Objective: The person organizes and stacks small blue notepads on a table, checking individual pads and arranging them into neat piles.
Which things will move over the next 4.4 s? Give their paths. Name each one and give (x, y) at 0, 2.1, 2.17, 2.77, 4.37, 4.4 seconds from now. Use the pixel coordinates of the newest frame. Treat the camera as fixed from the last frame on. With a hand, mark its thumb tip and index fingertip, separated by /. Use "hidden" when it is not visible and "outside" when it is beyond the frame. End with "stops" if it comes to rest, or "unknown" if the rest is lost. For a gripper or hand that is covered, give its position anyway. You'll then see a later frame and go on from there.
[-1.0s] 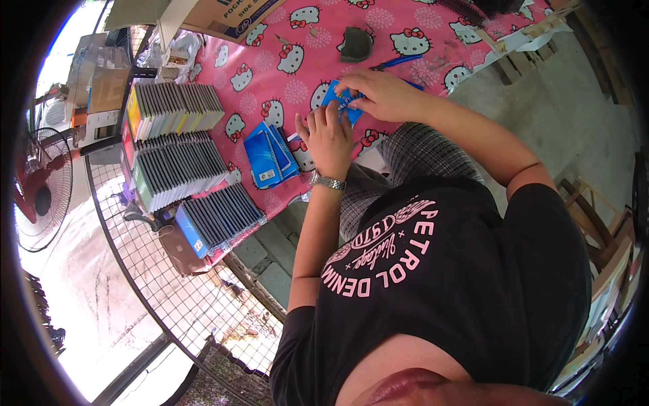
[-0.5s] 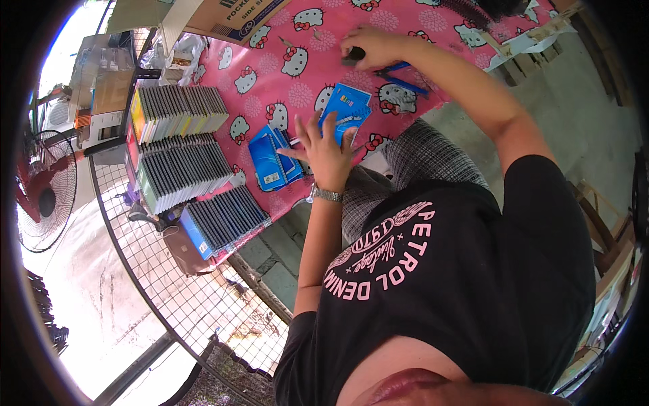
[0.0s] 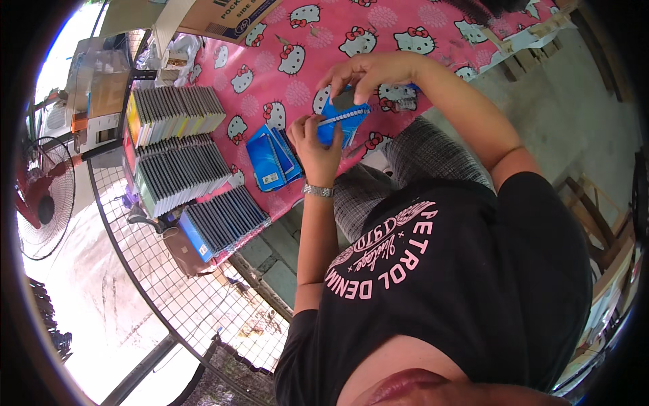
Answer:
dark gray curved rubber piece: (344, 99) (372, 46) stops
small blue notepad: (341, 124) (291, 92) (291, 92) (263, 158) stops
small blue notepad: (332, 108) (332, 108) (332, 108) (332, 108) (342, 130) (342, 130)
left hand: (337, 125)/(321, 117) (294, 126)/(286, 119) (292, 127)/(283, 118) (256, 179)/(253, 182) (338, 116)/(329, 109) (338, 115)/(329, 109)
right hand: (363, 111)/(337, 106) (302, 129)/(303, 122) (301, 129)/(302, 121) (446, 5)/outside (354, 98)/(347, 98) (353, 100)/(347, 101)

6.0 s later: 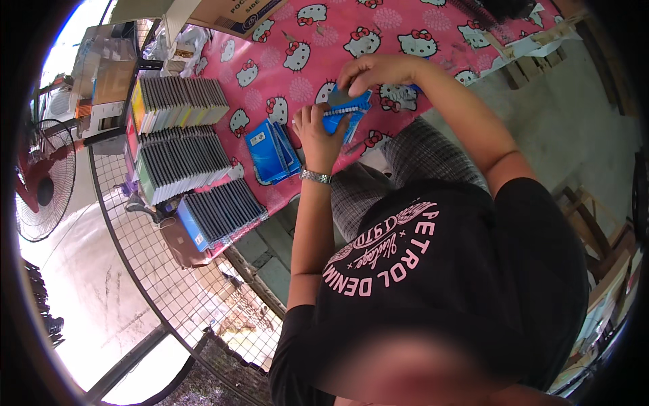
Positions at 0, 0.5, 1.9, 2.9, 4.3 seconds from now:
dark gray curved rubber piece: (340, 95) (324, 106) (376, 48) stops
small blue notepad: (340, 117) (336, 114) (309, 84) (264, 154) (264, 154)
small blue notepad: (359, 97) (359, 97) (359, 97) (342, 106) (350, 103)
left hand: (346, 117)/(328, 106) (322, 119)/(312, 109) (306, 117)/(300, 108) (357, 120)/(350, 106) (350, 107)/(344, 95)
right hand: (351, 96)/(342, 95) (337, 99)/(328, 98) (309, 116)/(313, 115) (478, 8)/(480, 1) (364, 102)/(353, 85)

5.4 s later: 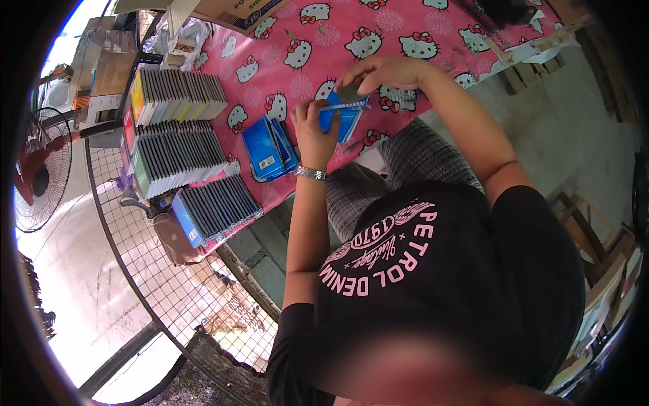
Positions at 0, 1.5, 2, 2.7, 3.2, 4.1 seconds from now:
dark gray curved rubber piece: (350, 92) (369, 42) (398, 38) stops
small blue notepad: (343, 114) (340, 99) (319, 103) (295, 91) (262, 146) (262, 149)
left hand: (337, 112)/(326, 102) (314, 107)/(312, 102) (318, 108)/(316, 102) (291, 122)/(283, 115) (260, 160)/(250, 159) (329, 113)/(326, 100)
right hand: (358, 95)/(344, 88) (356, 57)/(350, 31) (326, 100)/(322, 90) (293, 122)/(297, 125) (478, 21)/(482, 10) (376, 132)/(363, 120)

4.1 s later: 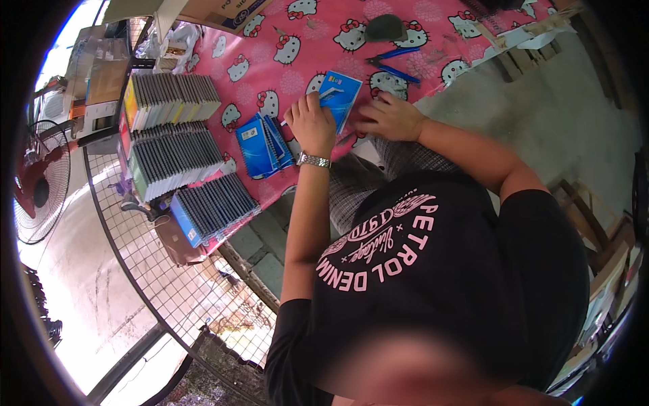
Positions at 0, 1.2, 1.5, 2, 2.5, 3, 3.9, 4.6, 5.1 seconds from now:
dark gray curved rubber piece: (385, 28) (385, 28) (385, 28) (387, 31) (342, 99) (343, 74) (300, 94) (352, 32) (352, 32)
small blue notepad: (324, 100) (335, 92) (340, 89) (343, 104) (333, 114) (332, 106) (330, 96) (313, 107) (296, 80)
left hand: (320, 105)/(316, 92) (332, 104)/(324, 96) (340, 104)/(330, 92) (339, 104)/(333, 97) (337, 115)/(323, 106) (340, 112)/(320, 101) (310, 110)/(302, 104) (309, 106)/(309, 102) (297, 110)/(291, 103)
right hand: (368, 122)/(355, 110) (354, 89)/(344, 84) (346, 95)/(336, 81) (405, 43)/(393, 32) (352, 100)/(344, 94) (337, 96)/(331, 91) (311, 102)/(305, 99) (319, 97)/(315, 89) (299, 109)/(304, 104)

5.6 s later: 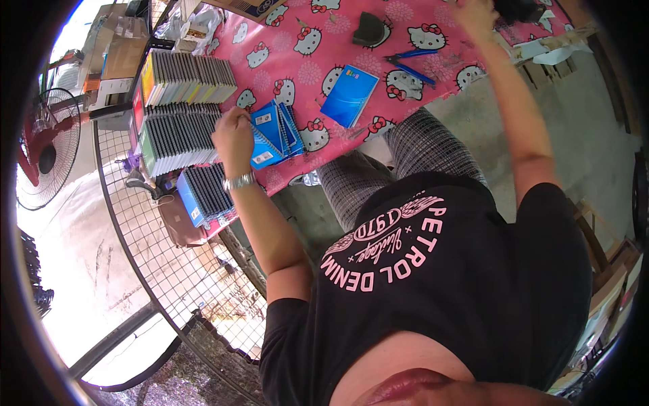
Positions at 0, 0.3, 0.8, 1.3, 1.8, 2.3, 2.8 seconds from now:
dark gray curved rubber piece: (370, 30) (370, 30) (370, 30) (370, 30) (370, 30) (370, 30) (343, 92)
left hand: (244, 120)/(251, 116) (326, 101)/(319, 92) (345, 118)/(346, 103) (340, 97)/(331, 92) (341, 97)/(334, 89) (349, 100)/(343, 91) (346, 109)/(333, 100)
right hand: (448, 2)/outside (485, 15)/(489, 9) (417, 34)/(412, 25) (360, 83)/(348, 77) (360, 86)/(352, 81) (353, 94)/(346, 81) (361, 89)/(342, 83)

